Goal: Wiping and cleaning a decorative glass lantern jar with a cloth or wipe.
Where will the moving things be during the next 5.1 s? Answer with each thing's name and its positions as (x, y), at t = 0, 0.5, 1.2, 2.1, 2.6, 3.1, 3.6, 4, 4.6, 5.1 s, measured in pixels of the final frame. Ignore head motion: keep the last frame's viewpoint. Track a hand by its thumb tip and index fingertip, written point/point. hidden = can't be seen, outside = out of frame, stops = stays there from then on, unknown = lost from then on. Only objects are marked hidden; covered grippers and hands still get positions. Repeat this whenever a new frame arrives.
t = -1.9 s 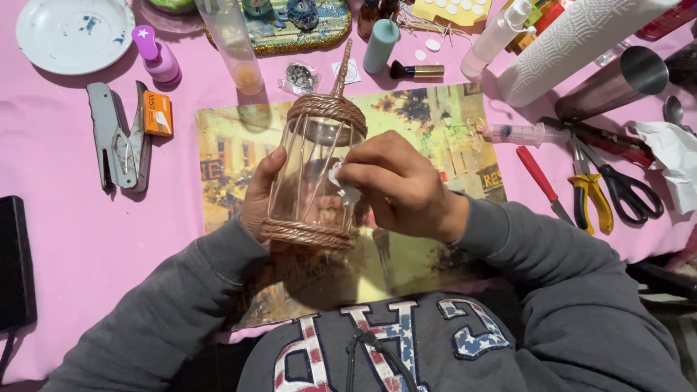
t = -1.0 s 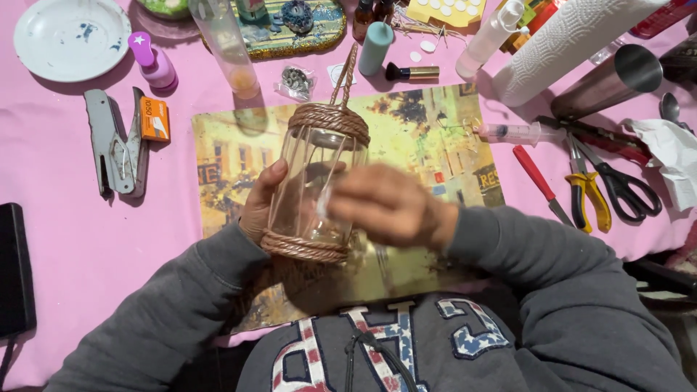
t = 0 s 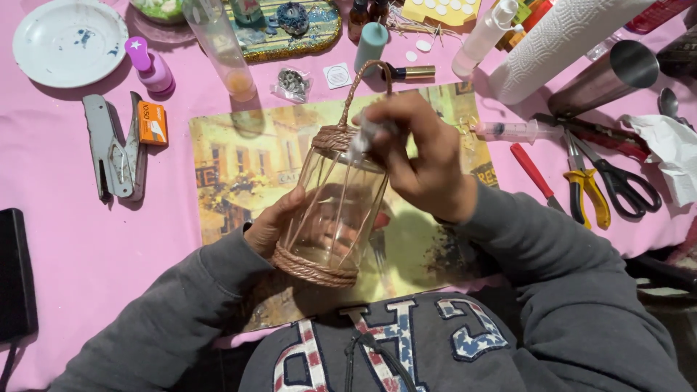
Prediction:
glass lantern jar with braided copper trim: (333, 206) (324, 197) (307, 177) (308, 193) (306, 179) (305, 176) (305, 174) (310, 181) stops
small crumpled white wipe: (363, 138) (348, 163) (332, 189) (357, 142) (335, 193) (334, 204) (330, 207) (382, 186) (379, 200) (382, 196)
left hand: (298, 188)/(359, 191) (293, 183)/(335, 195) (260, 162)/(334, 168) (259, 184)/(344, 181) (262, 170)/(333, 171) (264, 169)/(330, 172) (263, 169)/(331, 170) (269, 175)/(333, 170) (274, 174)/(334, 170) (275, 174)/(332, 168)
right hand: (372, 125)/(373, 110) (350, 196)/(339, 183) (346, 184)/(334, 175) (365, 140)/(351, 141) (350, 194)/(333, 187) (352, 220)/(330, 203) (354, 216)/(329, 212) (342, 208)/(362, 206) (342, 209)/(363, 209) (344, 212)/(365, 214)

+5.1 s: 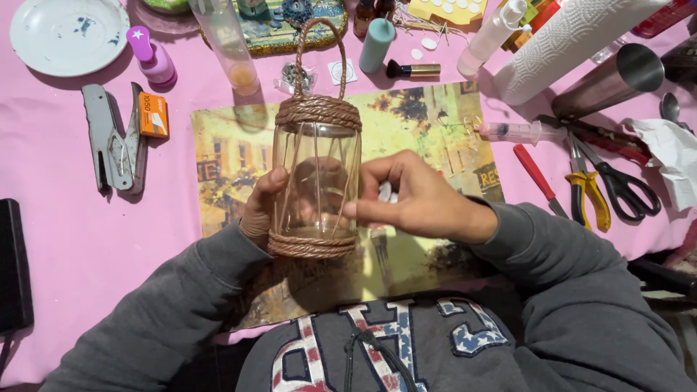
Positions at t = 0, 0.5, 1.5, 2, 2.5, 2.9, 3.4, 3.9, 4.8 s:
small crumpled white wipe: (387, 194) (388, 190) hidden hidden (338, 190) (333, 195) (327, 200) (328, 209) (404, 159)
left hand: (279, 169)/(335, 164) (281, 170)/(336, 166) (301, 177)/(346, 175) (305, 174)/(350, 178) (297, 163)/(337, 168) (301, 158)/(334, 169) (305, 160)/(325, 175) (306, 153)/(337, 165) (287, 163)/(335, 159)
right hand: (348, 209)/(369, 212) (348, 209)/(371, 211) (343, 204)/(366, 208) (367, 166)/(364, 163) (350, 185)/(331, 184) (353, 198)/(333, 202) (339, 206)/(314, 206) (346, 219)/(310, 216) (363, 174)/(353, 165)

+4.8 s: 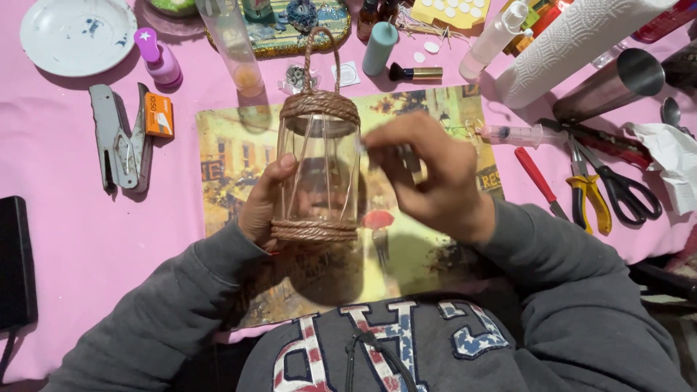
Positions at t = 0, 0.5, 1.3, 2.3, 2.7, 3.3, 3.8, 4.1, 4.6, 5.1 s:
glass lantern jar with braided copper trim: (317, 169) (327, 184) (329, 183) (332, 185) (330, 182) (332, 186) (333, 188) (334, 190) (332, 188) (328, 182)
small crumpled white wipe: (409, 159) hidden hidden (363, 172) hidden hidden hidden hidden hidden (377, 174)
left hand: (292, 164)/(340, 160) (302, 170)/(344, 174) (307, 164)/(338, 180) (311, 166)/(340, 178) (315, 161)/(349, 176) (322, 171)/(347, 183) (325, 173)/(347, 187) (323, 170)/(347, 189) (326, 172)/(349, 188) (316, 159)/(358, 175)
right hand: (368, 174)/(359, 165) (350, 194)/(335, 166) (360, 205)/(346, 201) (364, 218)/(344, 225) (362, 208)/(365, 205) (362, 206)/(366, 206) (361, 205)/(365, 205) (365, 206)/(366, 206) (368, 197)/(367, 197) (369, 190)/(367, 173)

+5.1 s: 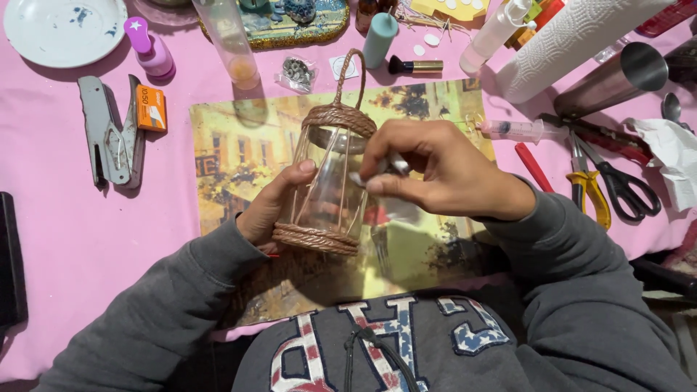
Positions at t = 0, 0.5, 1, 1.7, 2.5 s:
small crumpled white wipe: (379, 172) hidden hidden hidden (358, 165)
left hand: (315, 156)/(358, 173) (306, 159)/(343, 176) (308, 159)/(339, 179) (307, 158)/(345, 175) (306, 169)/(335, 177)
right hand: (370, 189)/(368, 171) (359, 190)/(347, 198) (358, 180)/(345, 188) (364, 154)/(353, 159) (354, 225)/(338, 210)

